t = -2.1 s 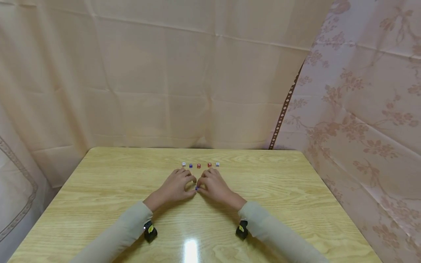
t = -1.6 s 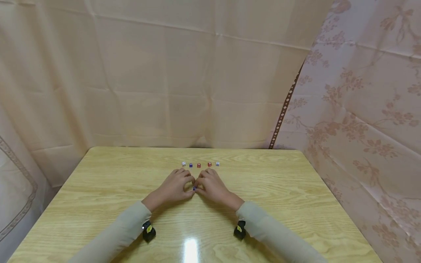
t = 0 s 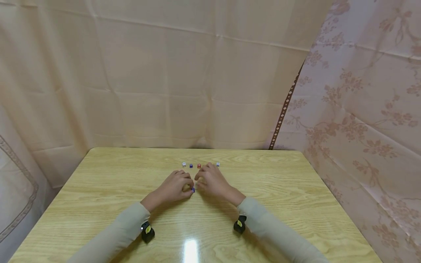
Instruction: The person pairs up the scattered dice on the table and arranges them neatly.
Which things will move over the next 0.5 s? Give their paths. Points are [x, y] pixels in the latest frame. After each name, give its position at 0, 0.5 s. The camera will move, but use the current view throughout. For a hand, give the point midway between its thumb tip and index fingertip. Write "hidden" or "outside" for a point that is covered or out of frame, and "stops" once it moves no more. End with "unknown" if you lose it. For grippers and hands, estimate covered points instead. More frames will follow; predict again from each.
right hand: [196, 183] [195, 168]

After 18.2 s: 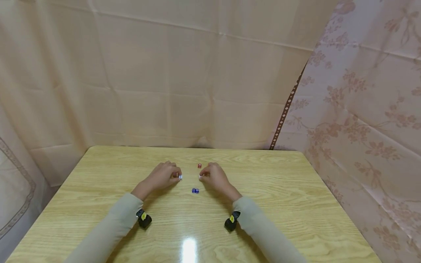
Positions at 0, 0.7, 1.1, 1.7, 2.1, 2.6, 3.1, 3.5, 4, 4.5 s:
white die: [200, 178] [188, 178] [185, 178] stops
right hand: [200, 177] [188, 179] [185, 179] [184, 179] [184, 179] [184, 179] [184, 178] [184, 178] [184, 178] [188, 174]

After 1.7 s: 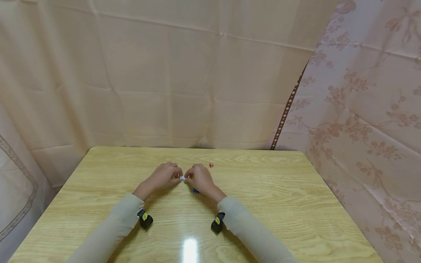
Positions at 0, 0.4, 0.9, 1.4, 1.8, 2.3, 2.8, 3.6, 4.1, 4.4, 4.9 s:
right hand: [185, 179] [185, 179] [185, 179] [185, 178] [185, 178] [185, 178] [189, 174] [203, 166] [201, 167] [201, 168] [204, 172]

